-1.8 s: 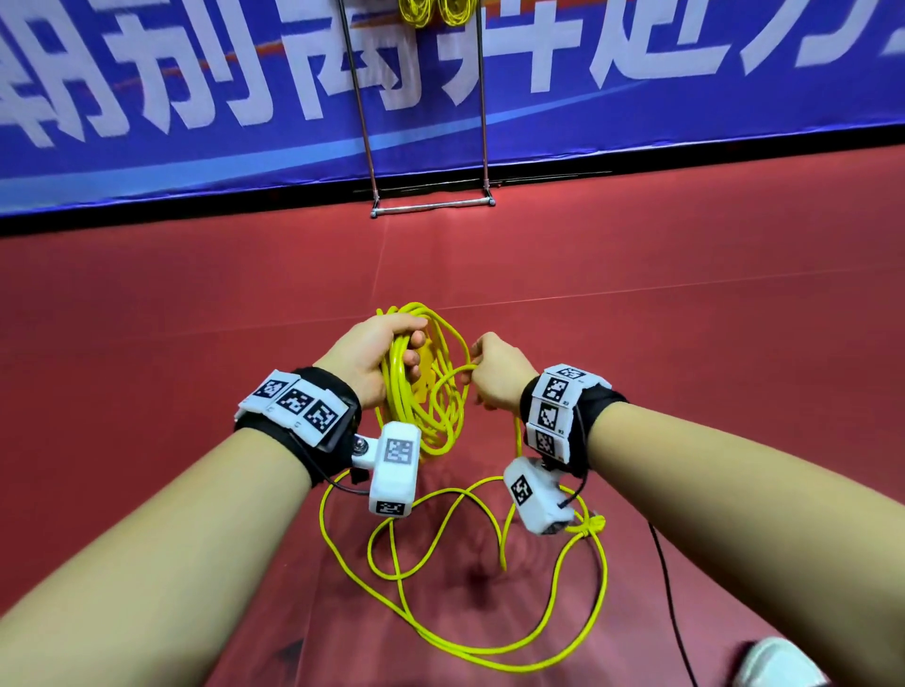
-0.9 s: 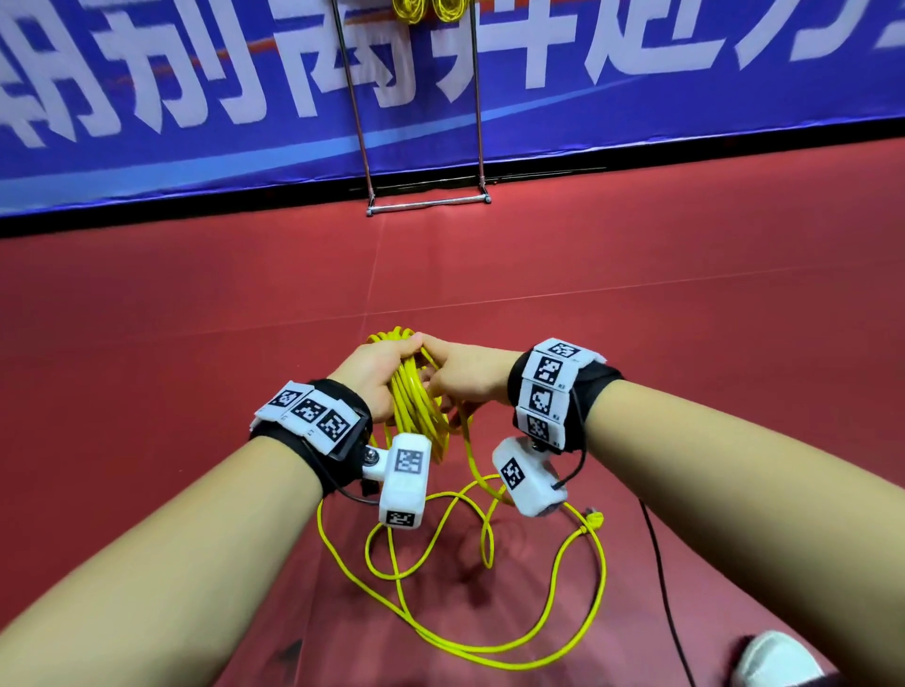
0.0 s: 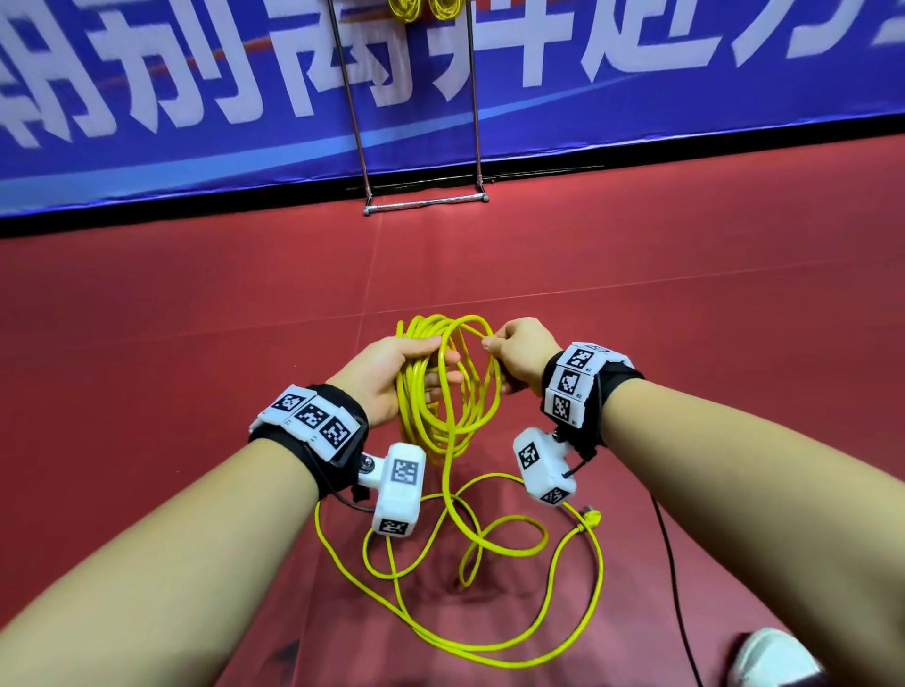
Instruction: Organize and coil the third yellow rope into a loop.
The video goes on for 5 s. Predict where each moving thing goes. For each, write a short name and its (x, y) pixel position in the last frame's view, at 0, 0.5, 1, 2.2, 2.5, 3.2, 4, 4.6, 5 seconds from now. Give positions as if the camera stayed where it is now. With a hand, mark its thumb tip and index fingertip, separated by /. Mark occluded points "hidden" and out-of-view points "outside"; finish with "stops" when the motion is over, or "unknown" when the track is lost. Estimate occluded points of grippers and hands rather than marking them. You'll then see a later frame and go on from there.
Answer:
yellow extension cord: (443, 390) (460, 398) (443, 384) (448, 406) (444, 404) (335, 391) (328, 391) (371, 391) (400, 396)
left hand: (440, 342)/(453, 347) (470, 360)/(476, 360) (451, 335)/(446, 337) (457, 351)/(464, 365) (450, 350)/(450, 363) (318, 338)/(310, 342) (318, 344)/(300, 349) (374, 359)/(360, 357) (412, 362)/(410, 365)
right hand: (484, 340)/(492, 351) (501, 332)/(503, 344) (505, 371)/(526, 368) (471, 340)/(484, 343) (469, 355)/(482, 350) (518, 421)/(517, 428) (557, 427)/(573, 427) (498, 391)/(514, 382) (468, 383)/(455, 360)

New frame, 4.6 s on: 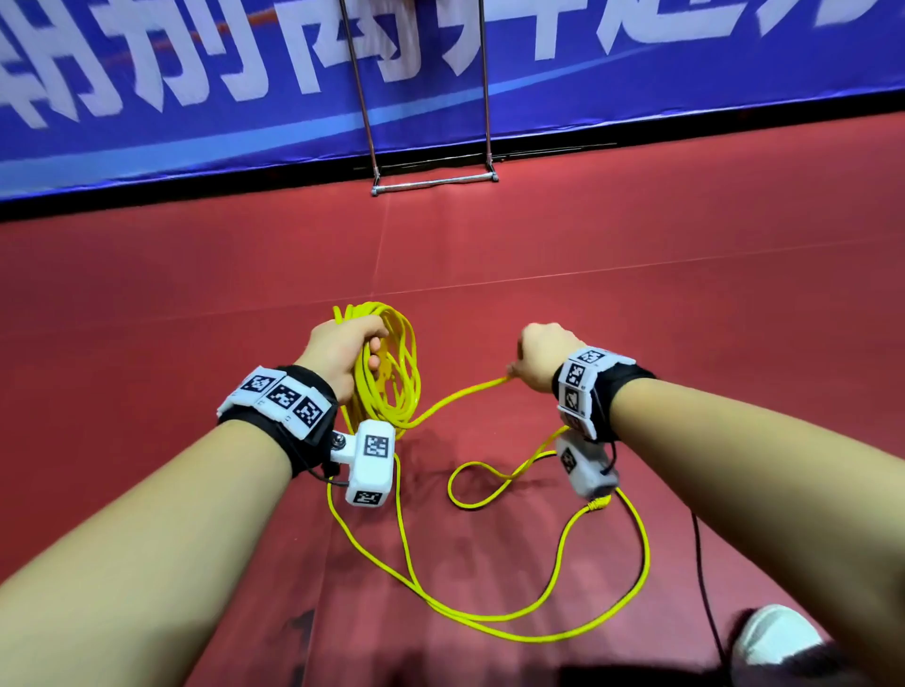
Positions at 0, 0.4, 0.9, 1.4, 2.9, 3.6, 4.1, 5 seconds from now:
yellow extension cord: (383, 368) (411, 373) (421, 386) (409, 376) (403, 374) (335, 354) (348, 366) (405, 372)
left hand: (386, 336)/(373, 334) (424, 339)/(423, 341) (439, 344)/(441, 347) (417, 321)/(418, 332) (395, 338)/(398, 337) (307, 312)/(292, 319) (330, 325)/(319, 327) (409, 328)/(402, 329)
right hand: (509, 369)/(525, 360) (480, 361)/(467, 338) (447, 356)/(428, 352) (446, 324)/(442, 344) (434, 392)/(438, 380) (558, 405)/(560, 412) (532, 400)/(552, 414) (500, 361)/(487, 346)

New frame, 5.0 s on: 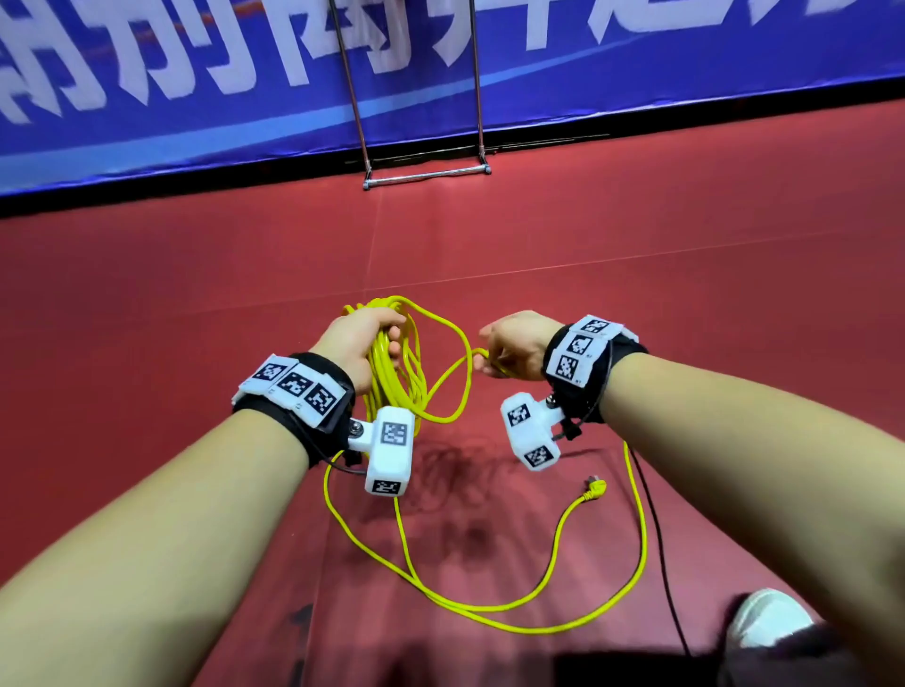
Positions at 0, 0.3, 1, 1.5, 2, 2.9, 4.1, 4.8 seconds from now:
yellow extension cord: (399, 365) (416, 375) (409, 371) (404, 366) (414, 372) (364, 353) (394, 355) (436, 367)
left hand: (402, 322)/(395, 323) (432, 336)/(429, 340) (427, 337)/(426, 338) (400, 308)/(404, 320) (429, 312)/(428, 331) (335, 306)/(335, 310) (382, 312)/(364, 319) (451, 342)/(441, 344)
right hand: (494, 354)/(481, 339) (469, 345)/(460, 317) (443, 346)/(420, 326) (449, 323)/(439, 338) (417, 330)/(423, 356) (457, 384)/(460, 383) (498, 383)/(519, 360) (484, 347)/(477, 346)

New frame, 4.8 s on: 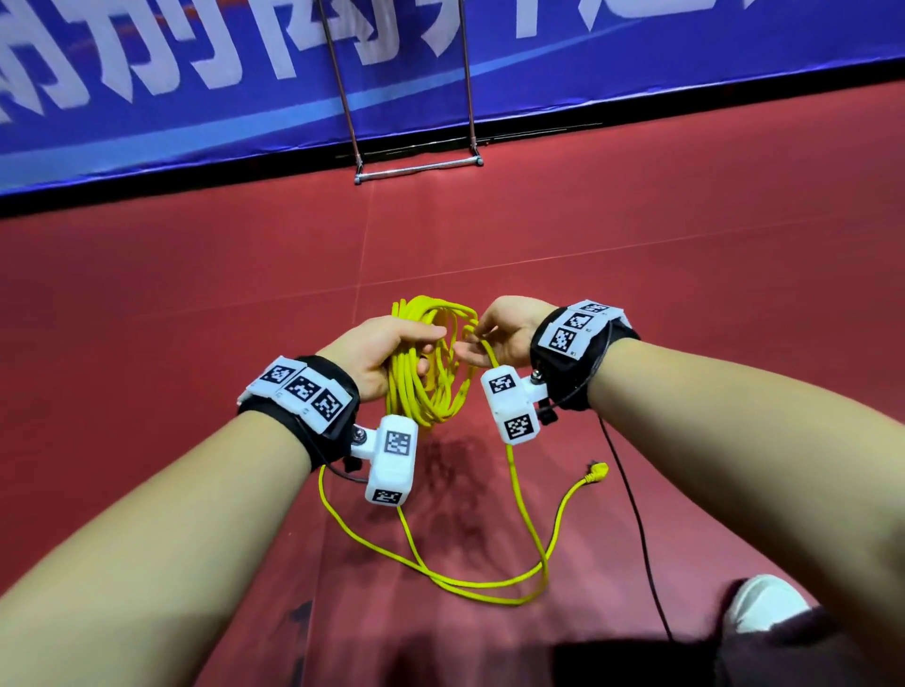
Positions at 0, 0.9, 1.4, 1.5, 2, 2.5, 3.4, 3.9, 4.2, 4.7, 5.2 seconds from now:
yellow extension cord: (428, 363) (423, 369) (399, 371) (396, 369) (411, 375) (427, 380) (452, 385) (408, 378) (405, 358) (405, 347) (414, 345)
left hand: (442, 337)/(432, 339) (436, 344)/(434, 345) (402, 316)/(409, 331) (398, 308)/(400, 322) (432, 319)/(430, 332) (443, 362)/(442, 359) (435, 361)/(435, 345) (394, 350)/(385, 344) (399, 327)/(387, 324) (400, 297)/(391, 294) (418, 300)/(417, 295)
right hand: (477, 341)/(470, 341) (442, 326)/(441, 331) (415, 364)/(426, 363) (432, 344)/(438, 348) (434, 314)/(429, 317) (463, 325)/(462, 326) (469, 332)/(465, 304) (438, 373)/(453, 341) (435, 474)/(404, 387) (422, 456)/(435, 414) (441, 430)/(447, 416)

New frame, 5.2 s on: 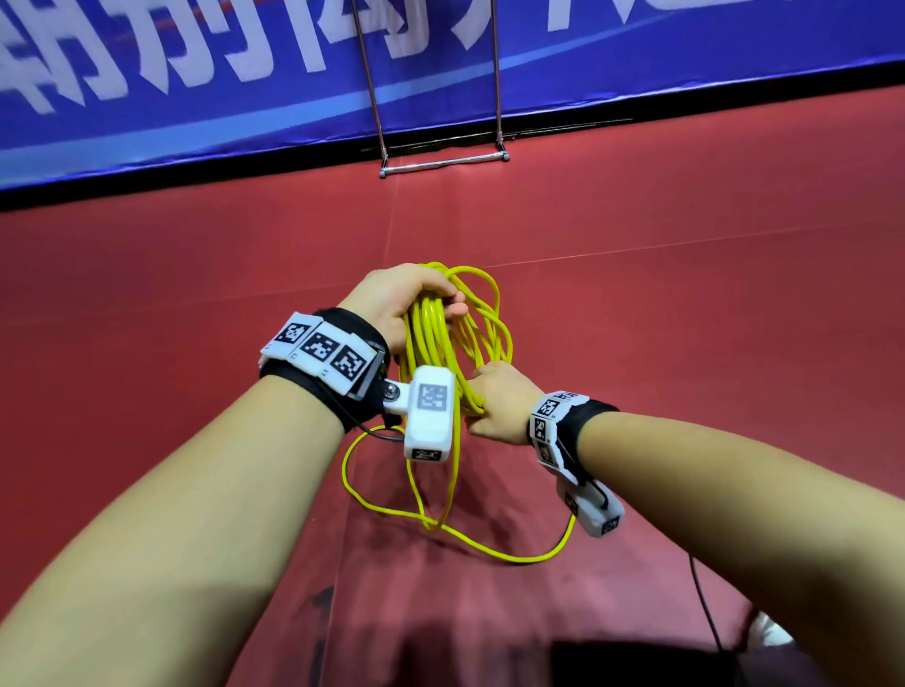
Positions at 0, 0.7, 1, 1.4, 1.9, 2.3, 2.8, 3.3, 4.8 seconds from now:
yellow extension cord: (447, 340) (434, 348) (398, 328) (383, 309) (382, 316) (410, 323) (454, 355) (452, 361) (420, 345)
left hand: (454, 295)/(454, 291) (413, 297)/(410, 299) (376, 280)/(369, 278) (346, 257)/(343, 263) (354, 264)/(348, 262) (399, 285)/(391, 284) (469, 316)/(469, 315) (470, 327)/(471, 327) (415, 316)/(410, 310)
right hand: (469, 425)/(475, 411) (473, 414)/(461, 365) (470, 420)/(461, 416) (491, 457)/(483, 457) (542, 409)/(540, 403) (525, 377)/(532, 370) (511, 340)/(496, 338) (466, 329)/(459, 323) (526, 344)/(518, 334)

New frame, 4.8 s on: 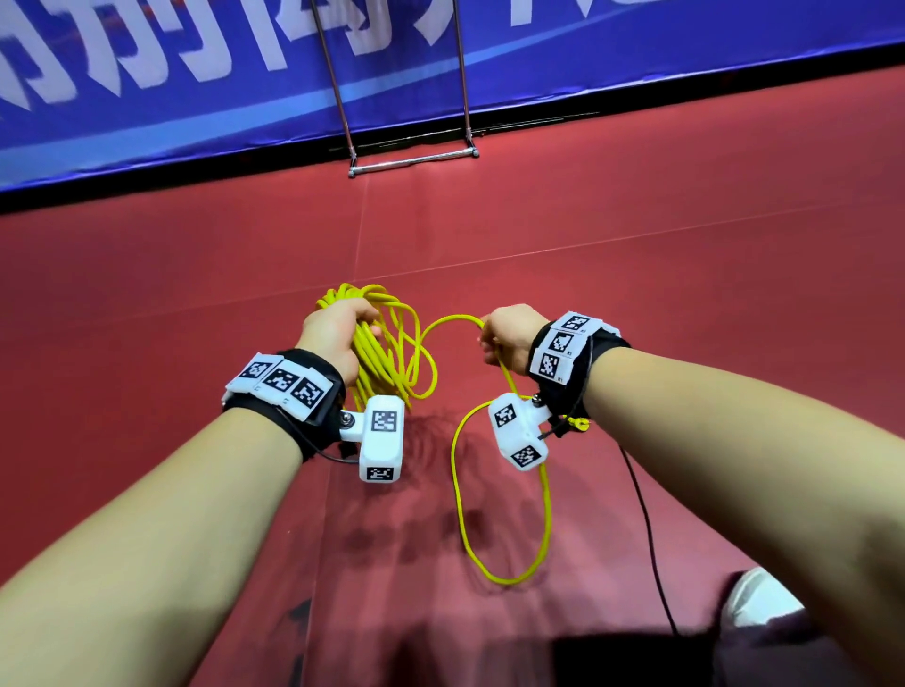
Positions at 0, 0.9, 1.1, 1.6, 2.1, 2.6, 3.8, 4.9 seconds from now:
yellow extension cord: (382, 350) (429, 371) (419, 369) (355, 351) (356, 338) (389, 341) (363, 341) (419, 363)
left hand: (375, 320)/(369, 314) (453, 336)/(451, 330) (421, 325)/(425, 327) (332, 301)/(333, 305) (325, 292)/(310, 299) (362, 293)/(343, 294) (333, 288)/(312, 288) (430, 329)/(419, 325)
right hand: (491, 343)/(482, 333) (434, 314)/(428, 305) (446, 326)/(435, 319) (402, 410)/(399, 405) (500, 439)/(486, 454) (488, 408)/(486, 398) (513, 391)/(507, 391) (476, 330)/(475, 321)

